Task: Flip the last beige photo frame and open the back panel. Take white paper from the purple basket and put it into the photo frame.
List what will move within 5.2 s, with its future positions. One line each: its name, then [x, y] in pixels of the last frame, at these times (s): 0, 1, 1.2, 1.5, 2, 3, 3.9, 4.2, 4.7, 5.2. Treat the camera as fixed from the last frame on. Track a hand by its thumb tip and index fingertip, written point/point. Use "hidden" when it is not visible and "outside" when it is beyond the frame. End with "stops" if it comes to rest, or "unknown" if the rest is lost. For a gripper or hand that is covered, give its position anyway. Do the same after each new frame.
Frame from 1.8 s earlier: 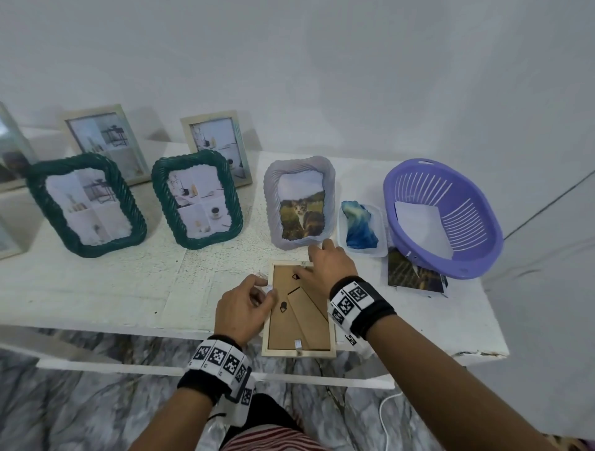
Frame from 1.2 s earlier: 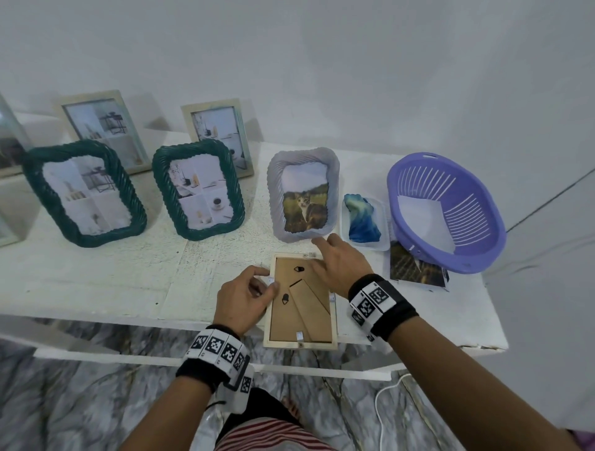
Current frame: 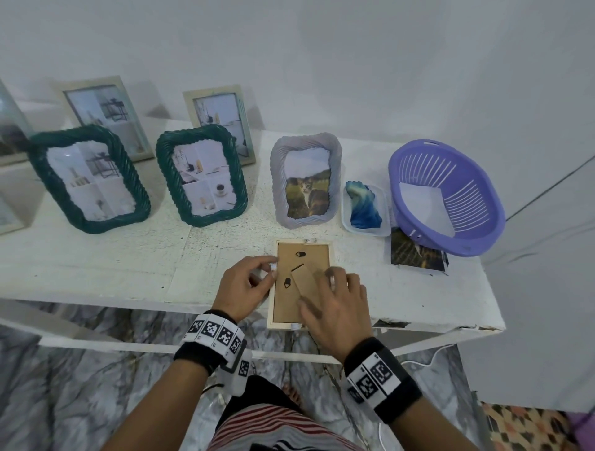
brown back panel with stand: [301, 284] [357, 289] [354, 289] [361, 285] stops
still-life print with white back: hidden [299, 284] [299, 284] [294, 283] [292, 282] [299, 265] [374, 243] [417, 237] [416, 262] [420, 259]
cat photo with white back: [426, 209] [426, 209] [426, 209] [426, 209] [426, 209] [426, 209] [439, 194] [460, 188] [445, 206] [450, 208]
purple plastic basket: [445, 197] [445, 197] [445, 197] [445, 197] [445, 197] [445, 197] [460, 188] [476, 183] [453, 196] [452, 199]
left hand: [275, 273]/[278, 259] [271, 274]/[274, 260] [268, 274]/[272, 260] [268, 274]/[273, 260] [267, 274]/[272, 260] [293, 257]/[301, 250] [368, 241]/[365, 237] [411, 230]/[401, 229] [403, 232]/[402, 245] [406, 211]/[403, 203]
right hand: [300, 303]/[318, 289] [357, 299]/[373, 291] [348, 295]/[364, 283] [281, 311]/[300, 253] [274, 314]/[302, 249] [304, 261]/[319, 223] [454, 228]/[459, 215] [475, 219]/[476, 203] [436, 254]/[438, 240] [450, 189]/[445, 177]

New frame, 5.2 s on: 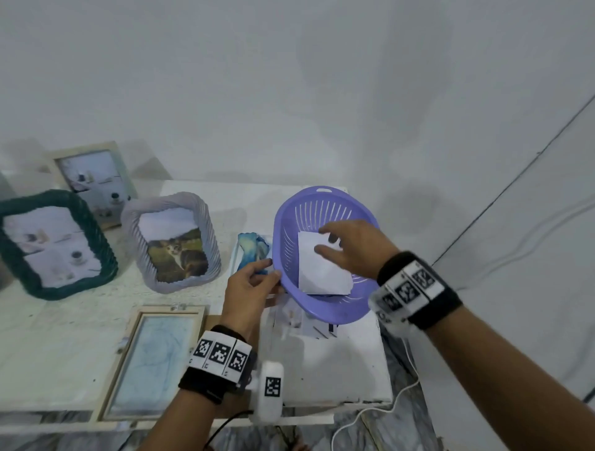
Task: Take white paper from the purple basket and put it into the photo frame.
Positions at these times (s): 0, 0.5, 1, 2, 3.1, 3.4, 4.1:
brown back panel with stand: [214, 327] [214, 327] [214, 327] [214, 327] [214, 327] [128, 401] [113, 394]
cat photo with white back: [323, 264] [323, 267] [320, 257] [180, 318] [141, 368] stops
left hand: [277, 270]/[275, 261] [276, 270]/[275, 257] [276, 269]/[272, 257] [148, 323]/[151, 314] [104, 367]/[124, 340] [103, 367]/[125, 340] [108, 368]/[126, 339]
right hand: [317, 245]/[318, 230] [312, 258]/[313, 235] [313, 224]/[302, 208] [208, 320]/[209, 302] [159, 367]/[179, 339] [210, 364]/[230, 348] [179, 372]/[202, 363]

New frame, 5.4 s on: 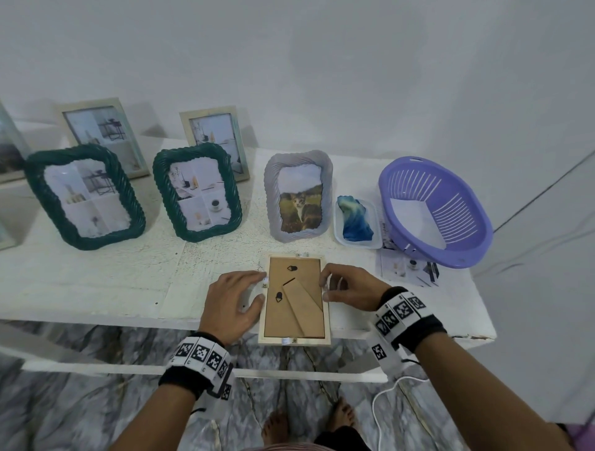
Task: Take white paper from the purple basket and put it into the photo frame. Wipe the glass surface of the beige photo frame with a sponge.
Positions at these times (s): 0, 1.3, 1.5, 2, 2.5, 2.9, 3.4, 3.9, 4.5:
beige wooden photo frame: [295, 299] [295, 299] [295, 299] [296, 298] [294, 298] [294, 299] [294, 290] [348, 295] [293, 285]
cat photo with white back: hidden hidden hidden hidden hidden hidden hidden [347, 295] [291, 285]
left hand: [261, 296]/[266, 276] [262, 295]/[266, 273] [263, 294]/[267, 273] [263, 293]/[267, 271] [264, 294]/[267, 271] [264, 293]/[265, 272] [245, 245]/[266, 243] [301, 269]/[302, 263] [258, 254]/[252, 230]
right hand: [322, 298]/[324, 289] [315, 266]/[311, 247] [318, 271]/[311, 254] [310, 285]/[303, 258] [281, 335]/[293, 286] [290, 320]/[294, 287] [309, 277]/[312, 254] [371, 283]/[372, 259] [347, 225]/[350, 208]

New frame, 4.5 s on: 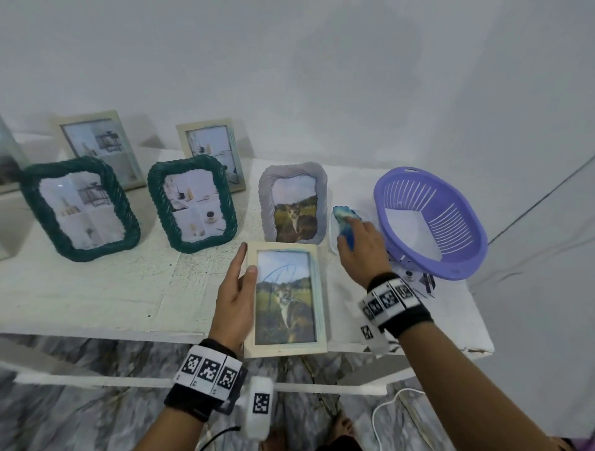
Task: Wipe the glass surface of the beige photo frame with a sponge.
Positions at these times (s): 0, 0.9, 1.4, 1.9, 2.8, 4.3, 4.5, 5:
beige wooden photo frame: [285, 299] [278, 289] [278, 295] [278, 300] [279, 303] [278, 297] [289, 297] [282, 292]
blue sponge cloth: [346, 226] [324, 250] [271, 280] [268, 294] [271, 321] [286, 311] [293, 263] [285, 318]
left hand: [251, 266]/[245, 242] [247, 260]/[241, 233] [247, 262]/[241, 236] [248, 264]/[243, 237] [243, 268]/[237, 241] [241, 261]/[234, 235] [251, 260]/[244, 235] [247, 256]/[243, 230]
right hand: [341, 236]/[344, 219] [323, 258]/[320, 235] [281, 297]/[267, 283] [281, 308]/[264, 297] [279, 328]/[266, 322] [303, 333]/[287, 311] [311, 281]/[299, 268] [297, 327]/[281, 320]

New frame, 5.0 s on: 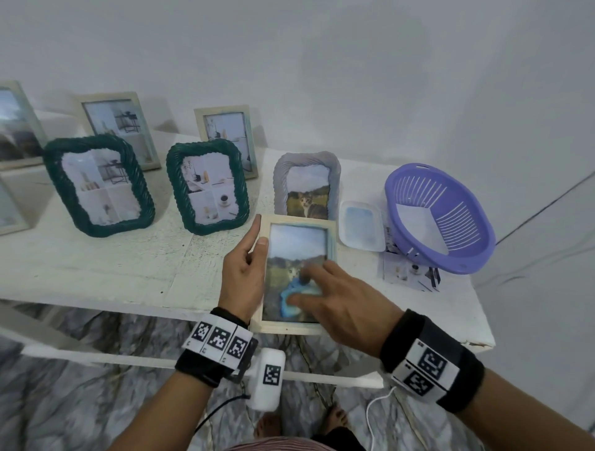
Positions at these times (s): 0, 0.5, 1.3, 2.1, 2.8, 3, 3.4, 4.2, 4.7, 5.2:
beige wooden photo frame: [294, 274] [295, 280] [301, 280] [302, 285] [289, 271] [283, 264] [278, 255] [303, 247] [299, 249] [308, 248]
cat photo with white back: [293, 273] [295, 280] [299, 281] [297, 293] [289, 270] [283, 263] [278, 254] [303, 247] stops
blue sponge cloth: [297, 299] [316, 279] [311, 269] [294, 283] [347, 255] [366, 220] [354, 208] [363, 220] stops
left hand: [262, 237]/[259, 213] [263, 243]/[260, 219] [267, 242]/[268, 218] [270, 251]/[268, 226] [256, 234]/[252, 212] [250, 232]/[247, 208] [243, 223]/[240, 200] [284, 219]/[273, 210] [308, 220]/[322, 236] [312, 221]/[293, 207]
right hand: [307, 308]/[293, 300] [327, 284]/[312, 286] [315, 280]/[306, 279] [309, 295]/[294, 284] [342, 241]/[328, 233] [370, 209]/[362, 197] [359, 221]/[353, 198] [342, 241]/[327, 238] [306, 272]/[312, 232] [336, 239]/[316, 248]

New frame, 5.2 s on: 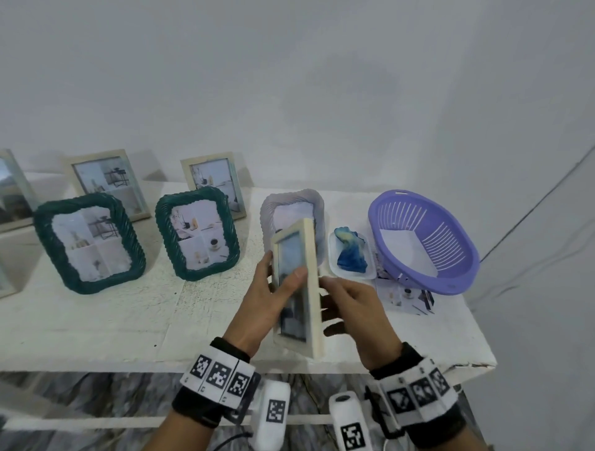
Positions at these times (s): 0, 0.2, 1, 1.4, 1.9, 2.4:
beige wooden photo frame: [297, 287] [315, 283] [333, 131] [322, 141] [307, 179] [304, 184]
cat photo with white back: [292, 287] [315, 283] [334, 132] [322, 142] [308, 180] [305, 184]
left hand: [298, 262]/[280, 247] [259, 240]/[292, 251] [300, 76]/[323, 116] [304, 109]/[315, 126] [294, 151]/[302, 164] [289, 158]/[294, 167]
right hand: [324, 275]/[306, 286] [356, 255]/[324, 274] [369, 116]/[362, 115] [344, 133]/[345, 130] [327, 173]/[326, 173] [324, 177]/[319, 178]

